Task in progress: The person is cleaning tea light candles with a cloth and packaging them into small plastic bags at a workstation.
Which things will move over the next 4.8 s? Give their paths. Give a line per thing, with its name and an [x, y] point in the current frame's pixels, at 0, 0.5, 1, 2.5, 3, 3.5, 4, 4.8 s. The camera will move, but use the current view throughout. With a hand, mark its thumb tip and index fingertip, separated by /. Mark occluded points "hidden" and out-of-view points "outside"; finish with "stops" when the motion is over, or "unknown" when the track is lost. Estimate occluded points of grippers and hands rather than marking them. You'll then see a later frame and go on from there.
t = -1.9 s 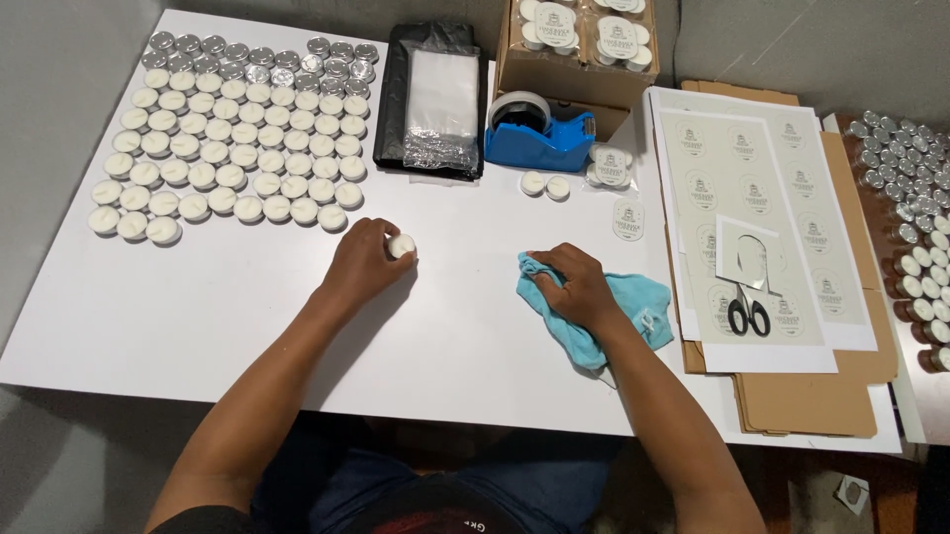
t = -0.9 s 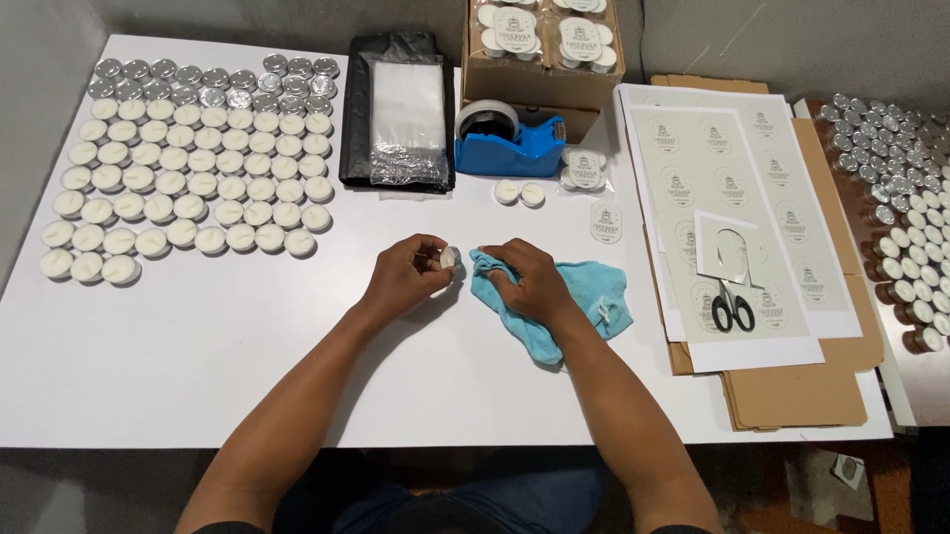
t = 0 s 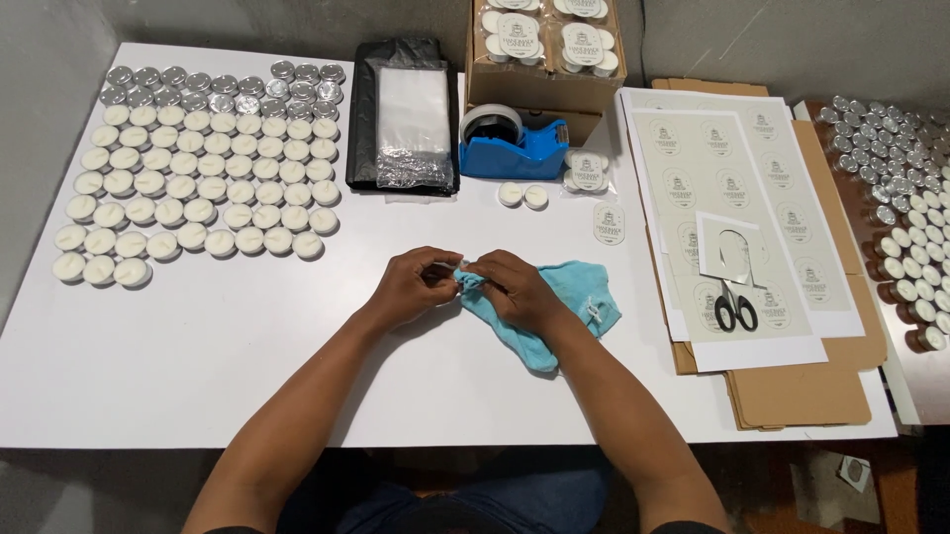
light blue cloth: [546, 311] [546, 310] [544, 311] [540, 310] [539, 309] [543, 312] [555, 319] [604, 334]
white tea light candle: [462, 270] [459, 273] [459, 270] [457, 270] [455, 267] [457, 270] [471, 269] [531, 225]
left hand: [455, 290]/[460, 261] [458, 292]/[462, 263] [453, 292]/[459, 261] [462, 282]/[460, 259] [457, 267]/[456, 254] [457, 271]/[459, 253] [475, 282]/[465, 249] [536, 239]/[532, 202]
right hand: [477, 276]/[461, 269] [481, 265]/[463, 257] [477, 278]/[460, 271] [466, 289]/[461, 271] [470, 292]/[456, 284] [470, 283]/[463, 261] [480, 285]/[479, 273] [539, 296]/[531, 282]

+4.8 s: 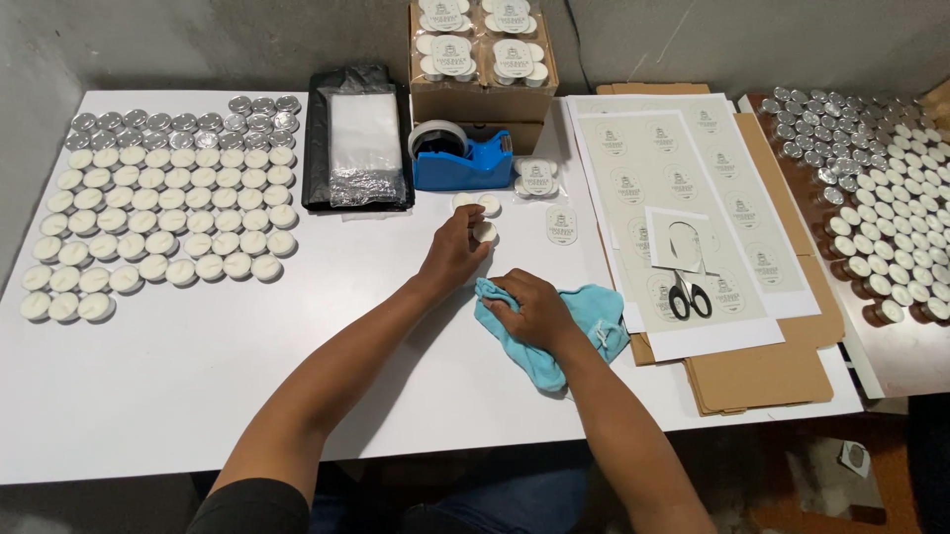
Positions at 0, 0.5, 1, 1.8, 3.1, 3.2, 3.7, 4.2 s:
light blue cloth: [557, 329] [555, 328] [554, 329] [535, 337] [533, 326] [531, 326] [538, 329] [538, 330]
white tea light candle: [95, 307] [95, 307] [95, 307] [95, 307] [110, 297] [112, 299] [176, 314] [294, 296]
left hand: [488, 244]/[481, 209] [494, 240]/[485, 199] [475, 255]/[460, 217] [278, 328]/[262, 311] [124, 298]/[93, 292] [125, 305]/[100, 294] [188, 325]/[172, 309] [301, 311]/[285, 287]

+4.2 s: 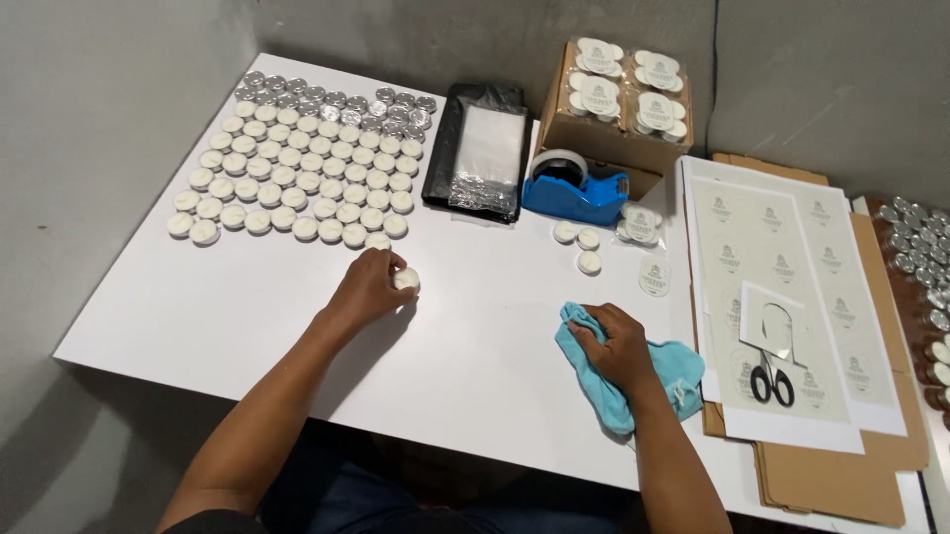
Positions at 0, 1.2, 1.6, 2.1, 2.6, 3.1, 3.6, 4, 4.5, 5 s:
light blue cloth: [623, 374] [585, 344] [584, 345] [578, 344] [576, 346] [577, 345] [578, 346] [581, 347] [626, 380] [635, 380]
white tea light candle: [405, 279] [503, 295] [503, 304] [498, 301] [498, 288] [504, 291] [501, 285] [505, 296] [526, 265] [555, 254]
left hand: [409, 294]/[398, 268] [500, 310]/[500, 286] [497, 320]/[504, 294] [494, 318]/[501, 291] [499, 302]/[505, 276] [511, 306]/[508, 282] [500, 296]/[500, 273] [506, 311]/[510, 283] [523, 278]/[520, 246] [549, 266]/[546, 231]
right hand: [575, 322]/[573, 310] [530, 303]/[522, 287] [520, 308]/[510, 291] [517, 313]/[504, 293] [513, 304]/[507, 289] [521, 304]/[511, 293] [526, 313]/[506, 307] [533, 303]/[517, 291] [580, 331]/[570, 311] [591, 334]/[583, 314]

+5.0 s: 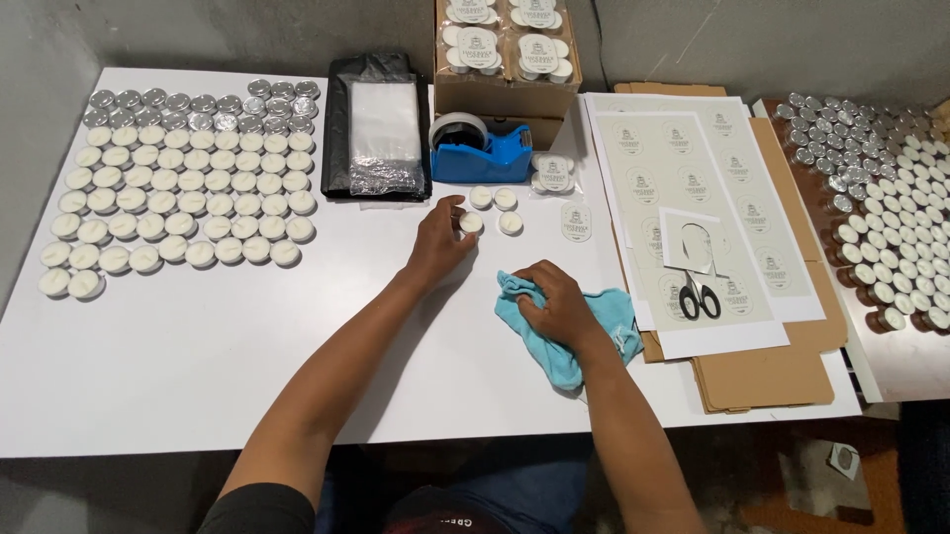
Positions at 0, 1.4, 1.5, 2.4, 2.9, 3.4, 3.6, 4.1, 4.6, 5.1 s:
left hand: [470, 236]/[460, 200] [470, 238]/[454, 200] [468, 237]/[455, 201] [386, 211]/[385, 187] [375, 197]/[385, 186] [375, 181]/[377, 189] [365, 185]/[374, 183] [359, 184]/[370, 177] [378, 180]/[388, 155] [372, 178]/[370, 184]

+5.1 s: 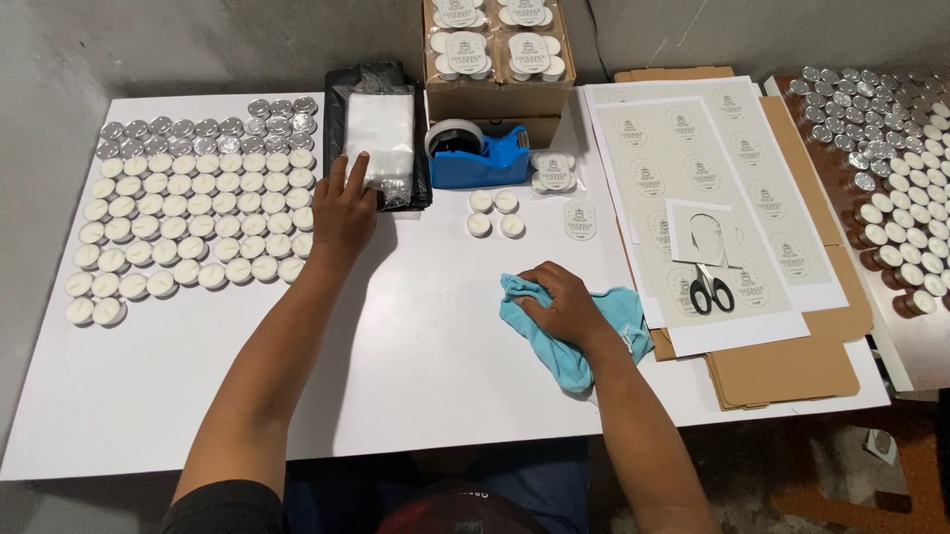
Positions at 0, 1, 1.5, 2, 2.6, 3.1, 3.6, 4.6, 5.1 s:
light blue cloth: [576, 329] [559, 334] [469, 346] [538, 330] [558, 318] stops
white tea light candle: [512, 225] [512, 225] [512, 225] [512, 225] [512, 225] [512, 225] [512, 225] [512, 228] [465, 265]
small clear plastic bag: [378, 148] [403, 305] [418, 342] [427, 324] [417, 315] [417, 345] [417, 345] [409, 335] [407, 342]
left hand: [371, 189]/[370, 195] [364, 332]/[378, 328] [397, 351]/[411, 345] [394, 345]/[383, 343] [374, 323]/[380, 291] [414, 303]/[417, 297] [413, 297]/[417, 301] [398, 300]/[398, 287] [397, 304]/[401, 290]
right hand: [520, 298]/[515, 280] [521, 296]/[515, 280] [426, 326]/[421, 310] [492, 294]/[487, 278] [454, 309]/[462, 263] [435, 303]/[436, 302] [436, 296]/[437, 305] [510, 243]/[524, 218] [475, 279]/[466, 252]

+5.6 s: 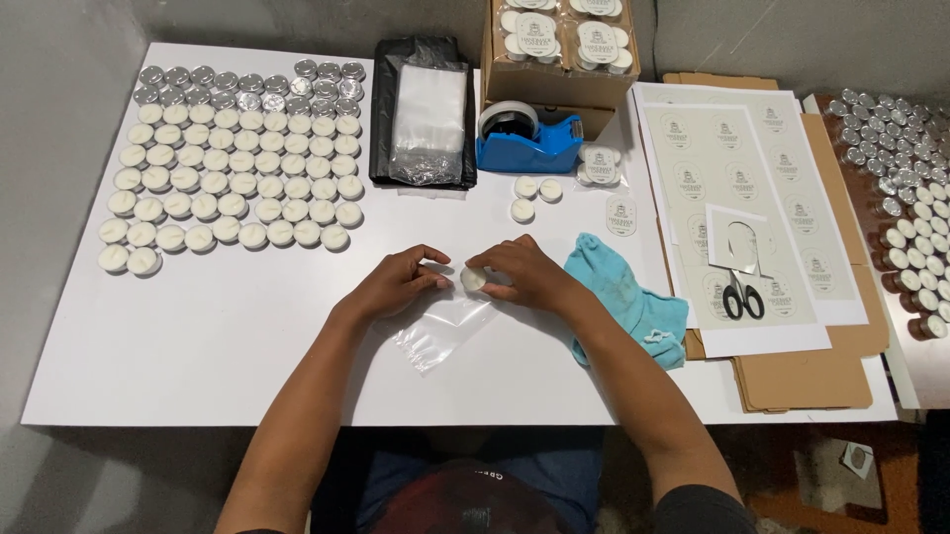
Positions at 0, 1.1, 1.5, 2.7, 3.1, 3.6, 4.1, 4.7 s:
white tea light candle: [473, 277] [461, 285] [452, 295] [444, 326] stops
white tea light candle: [522, 211] [522, 211] [522, 211] [522, 211] [523, 210] [492, 257] [475, 299] [464, 312]
right hand: [480, 292]/[470, 266] [467, 301]/[469, 276] [465, 302]/[468, 289] [460, 307]/[461, 316] [516, 221]/[540, 205] [493, 275]/[497, 248] [493, 306]/[474, 284] [486, 308]/[478, 306]

